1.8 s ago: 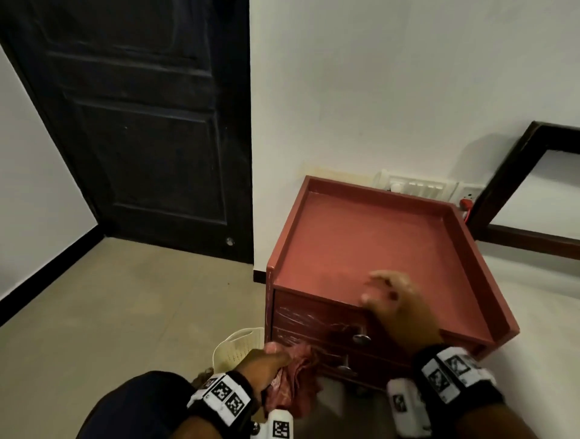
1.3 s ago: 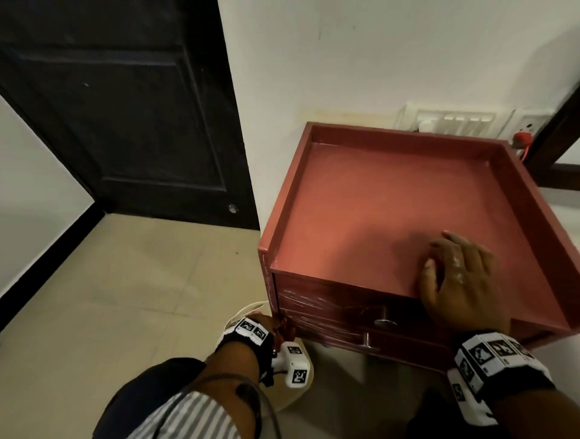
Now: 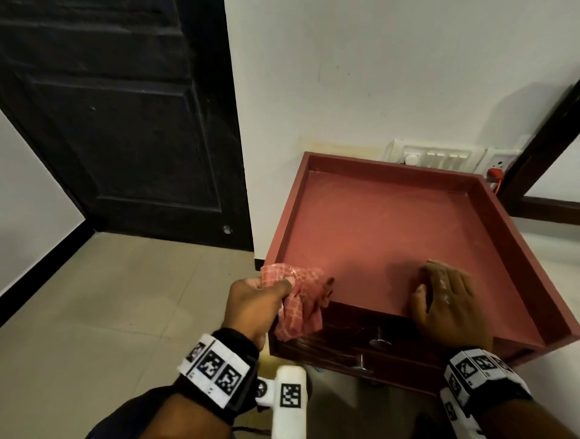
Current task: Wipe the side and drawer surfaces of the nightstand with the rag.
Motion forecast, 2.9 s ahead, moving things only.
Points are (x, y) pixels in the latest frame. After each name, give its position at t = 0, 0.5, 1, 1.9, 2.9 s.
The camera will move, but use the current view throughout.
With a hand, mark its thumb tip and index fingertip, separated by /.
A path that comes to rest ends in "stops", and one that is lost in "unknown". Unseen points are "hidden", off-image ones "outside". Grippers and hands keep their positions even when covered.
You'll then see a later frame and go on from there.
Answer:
red checked rag: (301, 299) (321, 348) (315, 242) (382, 353) (260, 320)
left hand: (292, 280)/(295, 289) (324, 295)/(337, 309) (169, 247)/(208, 257) (230, 252)/(247, 268) (189, 249)/(208, 258)
right hand: (421, 288)/(426, 270) (288, 381)/(305, 292) (290, 263)/(293, 235) (390, 334)/(390, 327) (274, 320)/(253, 310)

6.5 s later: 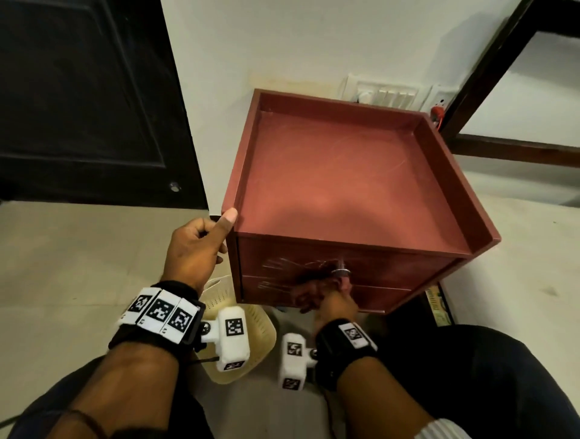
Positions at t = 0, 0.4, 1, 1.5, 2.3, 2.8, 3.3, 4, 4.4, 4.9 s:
red checked rag: (319, 291) (412, 281) (418, 273) (299, 285) (295, 316) (278, 332) (276, 309) (291, 267) (293, 270) (295, 275)
left hand: (231, 209)/(224, 236) (237, 205)/(229, 232) (237, 205)/(228, 232) (238, 207)/(229, 234) (266, 241)/(289, 266) (276, 326)/(280, 325) (278, 291)/(269, 283) (273, 255)/(283, 255) unknown
right hand: (322, 290)/(320, 286) (422, 273)/(409, 271) (409, 273)/(418, 266) (298, 288)/(299, 273) (323, 312)/(299, 272) (421, 201)/(420, 187) (416, 197)/(419, 186) (421, 205)/(419, 192) stops

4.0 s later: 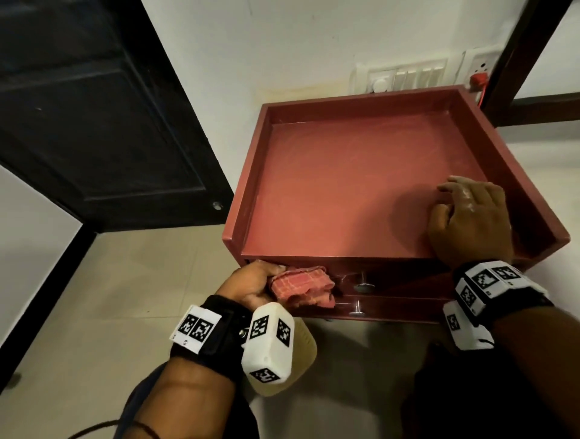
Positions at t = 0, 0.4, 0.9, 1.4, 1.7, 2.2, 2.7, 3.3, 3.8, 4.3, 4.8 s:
red checked rag: (304, 286) (305, 290) (306, 294) (334, 316) (346, 306) (345, 308) (336, 295) (311, 296) (343, 314) (343, 330) (357, 334)
right hand: (450, 204)/(448, 188) (450, 205)/(446, 191) (451, 206)/(447, 192) (450, 207)/(443, 195) (449, 207)/(444, 194) (451, 208)/(443, 196) (448, 207)/(442, 198) (451, 208)/(442, 199) (450, 209)/(439, 202) (447, 211)/(440, 200) (363, 328)/(363, 319)

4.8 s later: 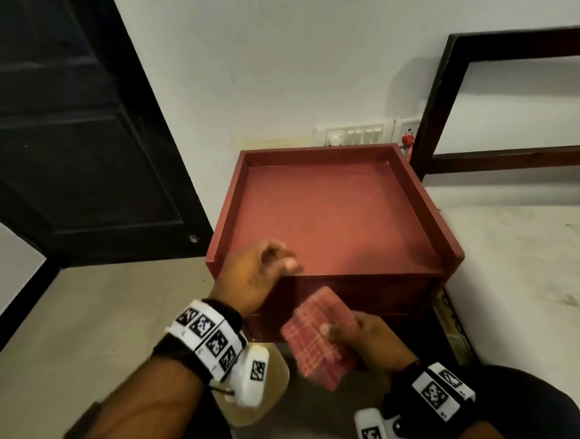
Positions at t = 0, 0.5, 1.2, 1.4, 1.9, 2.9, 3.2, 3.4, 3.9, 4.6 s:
red checked rag: (318, 337) (336, 314) (321, 312) (318, 313) (333, 304) (319, 317) (314, 318) (321, 314) (317, 303) (333, 316)
left hand: (292, 261)/(288, 253) (257, 226)/(237, 198) (251, 225)/(234, 206) (250, 224)/(234, 206) (248, 223)/(235, 208) (242, 224)/(235, 211) (240, 224)/(234, 212) stops
right hand: (322, 330)/(324, 326) (341, 287)/(347, 299) (321, 293)/(320, 301) (319, 296)/(314, 304) (317, 311)/(341, 294) (321, 316)/(323, 306) (312, 310)/(328, 310) (318, 312)/(339, 300) (317, 314)/(325, 289) (304, 319)/(313, 314)

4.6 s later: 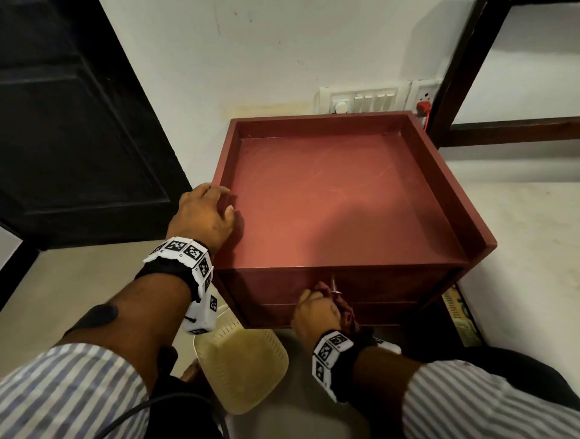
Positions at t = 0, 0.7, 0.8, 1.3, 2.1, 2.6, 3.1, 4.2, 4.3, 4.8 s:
red checked rag: (339, 308) (342, 304) (339, 308) (329, 301) (330, 357) (320, 324) (320, 327) (318, 322) (320, 322) (305, 336)
right hand: (308, 311)/(317, 304) (348, 310)/(355, 285) (341, 307)/(348, 288) (339, 284)/(339, 280) (319, 343)/(317, 350) (315, 329)/(319, 317) (327, 314)/(323, 313) (329, 309)/(317, 306) (327, 309)/(320, 309) (316, 313)/(310, 317)

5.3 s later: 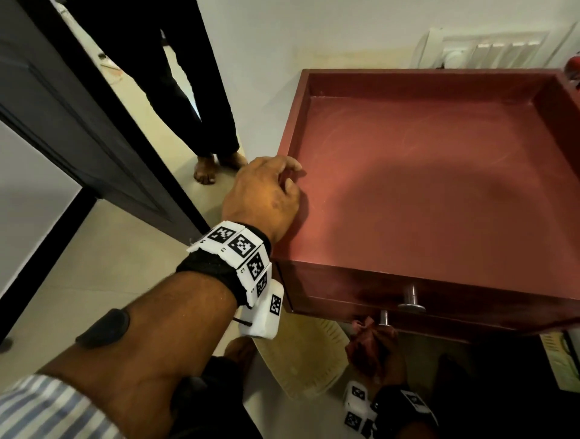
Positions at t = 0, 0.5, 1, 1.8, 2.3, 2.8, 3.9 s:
red checked rag: (368, 346) (379, 332) (380, 337) (374, 347) (377, 382) (360, 385) hidden
left hand: (288, 175)/(300, 163) (287, 175)/(299, 164) (286, 176)/(300, 164) (282, 177)/(298, 176) (336, 280)/(312, 246) (373, 333)/(339, 340) (301, 328)/(289, 327)
right hand: (367, 326)/(368, 337) (405, 322)/(392, 315) (396, 313)/(381, 317) (394, 307)/(363, 328) (363, 385)/(366, 344) (387, 366)/(361, 317) (306, 337)/(322, 348)

